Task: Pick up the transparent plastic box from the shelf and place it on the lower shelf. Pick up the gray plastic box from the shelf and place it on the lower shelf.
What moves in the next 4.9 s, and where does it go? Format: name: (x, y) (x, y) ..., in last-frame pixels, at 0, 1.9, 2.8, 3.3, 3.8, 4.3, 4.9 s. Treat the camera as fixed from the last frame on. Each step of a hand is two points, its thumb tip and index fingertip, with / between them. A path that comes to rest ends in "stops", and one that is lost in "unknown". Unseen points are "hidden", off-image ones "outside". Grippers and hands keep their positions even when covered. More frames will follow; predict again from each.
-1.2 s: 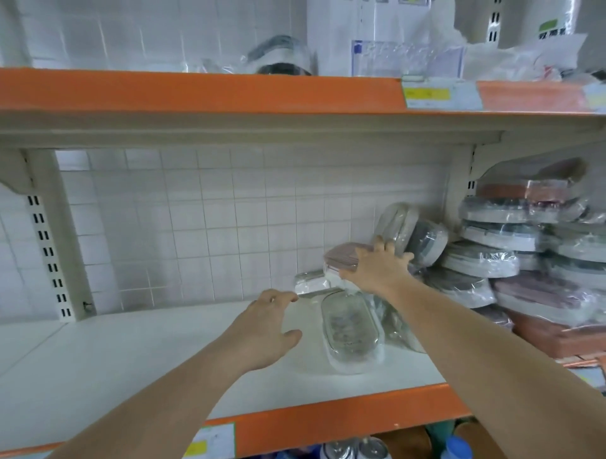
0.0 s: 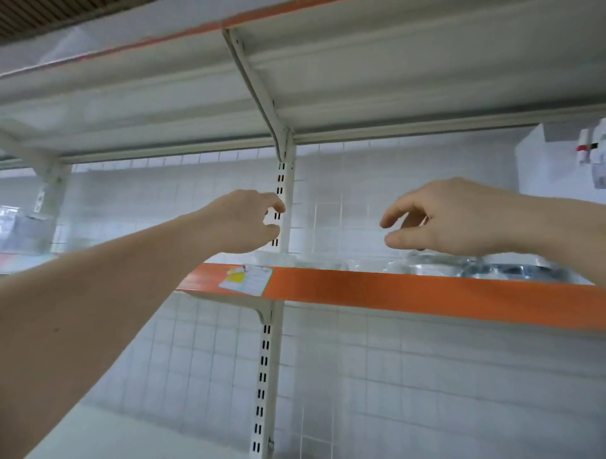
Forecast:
small clear square plastic box: hidden (260, 261) (317, 194) outside outside outside outside
clear rectangular plastic box: hidden (321, 269) (390, 188) outside outside outside outside
left hand: (277, 224)/(285, 208) (229, 241)/(230, 244) (331, 208)/(314, 170) outside outside outside outside
right hand: (374, 238)/(369, 229) (297, 235)/(316, 246) (357, 214)/(386, 163) outside outside outside outside

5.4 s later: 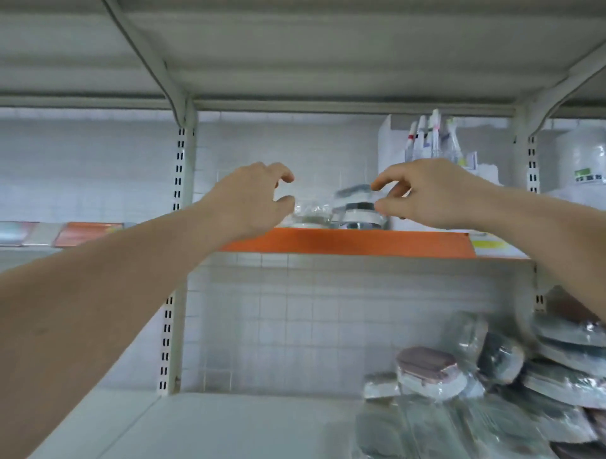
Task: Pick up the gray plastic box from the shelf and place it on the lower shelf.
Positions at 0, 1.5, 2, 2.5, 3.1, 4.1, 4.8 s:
clear greenish plastic box: (311, 214) (311, 198) (369, 234) (510, 322) (334, 387) (345, 397) (345, 397)
gray-lidded plastic box: (358, 195) (361, 194) (452, 221) outside (399, 377) (375, 369) (385, 368)
left hand: (294, 194)/(296, 174) (324, 189)/(309, 173) unknown
right hand: (370, 201)/(363, 189) (339, 194)/(360, 188) unknown

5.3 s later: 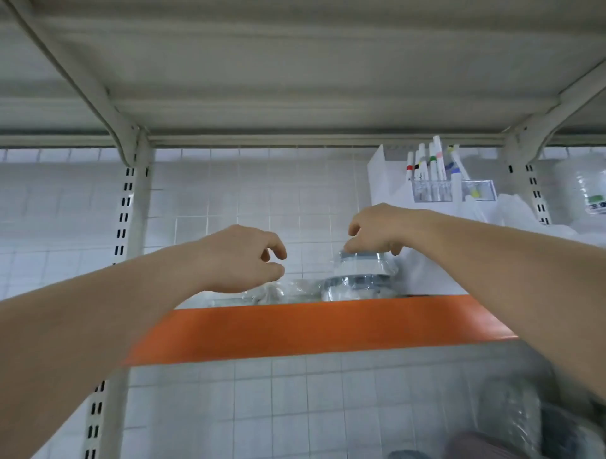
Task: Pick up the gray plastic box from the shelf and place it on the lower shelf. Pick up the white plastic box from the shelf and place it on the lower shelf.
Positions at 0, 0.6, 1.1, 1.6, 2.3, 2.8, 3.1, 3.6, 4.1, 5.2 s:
gray-lidded square plastic box: (357, 288) (357, 288) (355, 293) (345, 292) (331, 245) (365, 215) outside outside (508, 393) (485, 429)
gray-lidded rectangular plastic box: (365, 263) (381, 262) (377, 263) (375, 263) (357, 218) (489, 185) outside outside outside outside
left hand: (287, 265)/(292, 255) (373, 288)/(347, 278) (381, 294)/(349, 282) (357, 306)/(336, 280) (346, 267)/(313, 236) (410, 272)/(349, 171) outside/(543, 272) outside/(573, 411) (539, 404)/(472, 381) outside/(370, 401)
right hand: (344, 246)/(355, 239) (361, 248)/(376, 248) (351, 243)/(376, 250) (354, 254)/(369, 260) (344, 209)/(353, 189) (472, 235)/(501, 142) outside outside (563, 361)/(557, 341) outside/(417, 423)

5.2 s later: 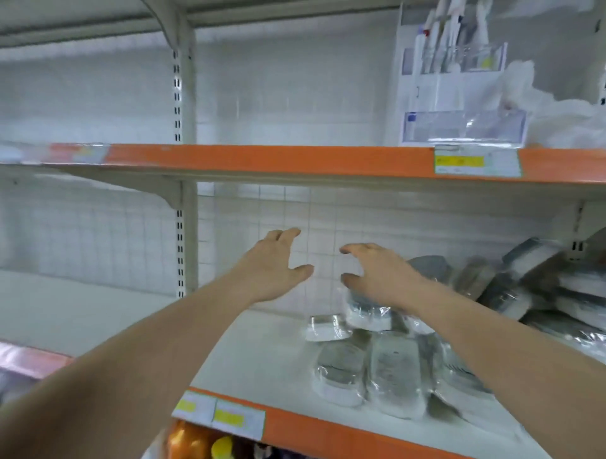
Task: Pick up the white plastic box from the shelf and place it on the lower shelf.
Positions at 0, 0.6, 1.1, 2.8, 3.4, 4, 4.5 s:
clear square ribbed-lid box: (258, 164) (258, 164) (258, 164) (257, 158) (251, 164) (248, 83) (305, 251)
clear oblong ribbed-lid box: (272, 155) (272, 155) (272, 155) (292, 137) (295, 157) (274, 43) (392, 262)
left hand: (314, 261)/(300, 221) (141, 109)/(154, 100) (191, 109)/(200, 106) (211, 133)/(215, 138) (243, 150)/(244, 148) (192, 99)/(212, 53) (206, 303)/(254, 230)
right hand: (338, 272)/(337, 243) (209, 97)/(215, 99) (246, 109)/(252, 113) (313, 129)/(301, 141) (276, 158)/(306, 151) (264, 78)/(306, 4) (356, 299)/(433, 235)

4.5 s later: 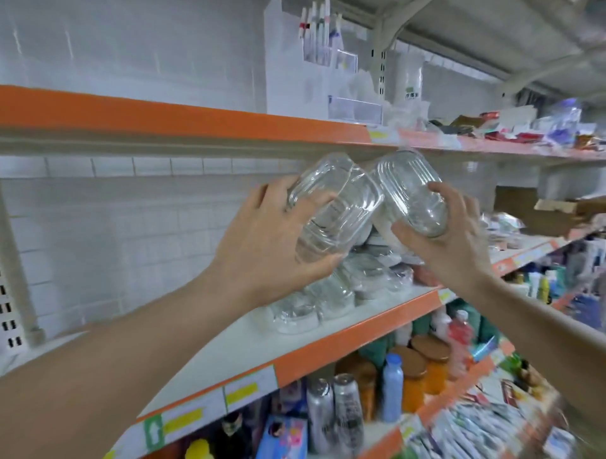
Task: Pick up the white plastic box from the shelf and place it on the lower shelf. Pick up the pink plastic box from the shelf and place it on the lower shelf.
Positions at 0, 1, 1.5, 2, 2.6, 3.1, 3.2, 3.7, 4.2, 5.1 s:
clear square ribbed-lid box: (333, 206) (191, 306) outside hidden hidden hidden hidden hidden hidden hidden
clear oblong ribbed-lid box: (409, 197) (248, 287) (129, 329) hidden hidden hidden hidden hidden hidden hidden
left hand: (340, 251)/(331, 191) (205, 323)/(169, 291) (21, 404)/outside unknown
right hand: (394, 224)/(424, 178) (241, 304)/(248, 271) (114, 355)/(136, 303) unknown

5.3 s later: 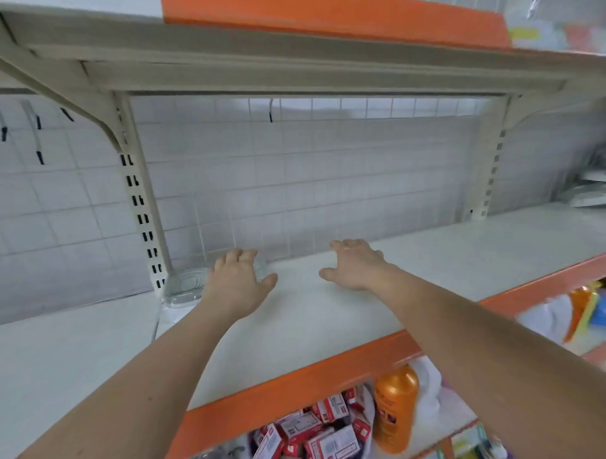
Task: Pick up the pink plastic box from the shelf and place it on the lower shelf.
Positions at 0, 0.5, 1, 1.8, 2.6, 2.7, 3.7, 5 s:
small clear square plastic box: hidden hidden hidden outside outside outside outside (604, 200)
clear greenish plastic box: (598, 196) (598, 196) (598, 196) (598, 196) (598, 196) (604, 196) (590, 212) (550, 205)
left hand: (274, 268)/(253, 243) (496, 252)/(464, 213) outside outside outside outside outside (599, 207)/(577, 194)
right hand: (319, 267)/(332, 240) (559, 255)/(566, 220) outside outside outside outside outside outside/(590, 189)

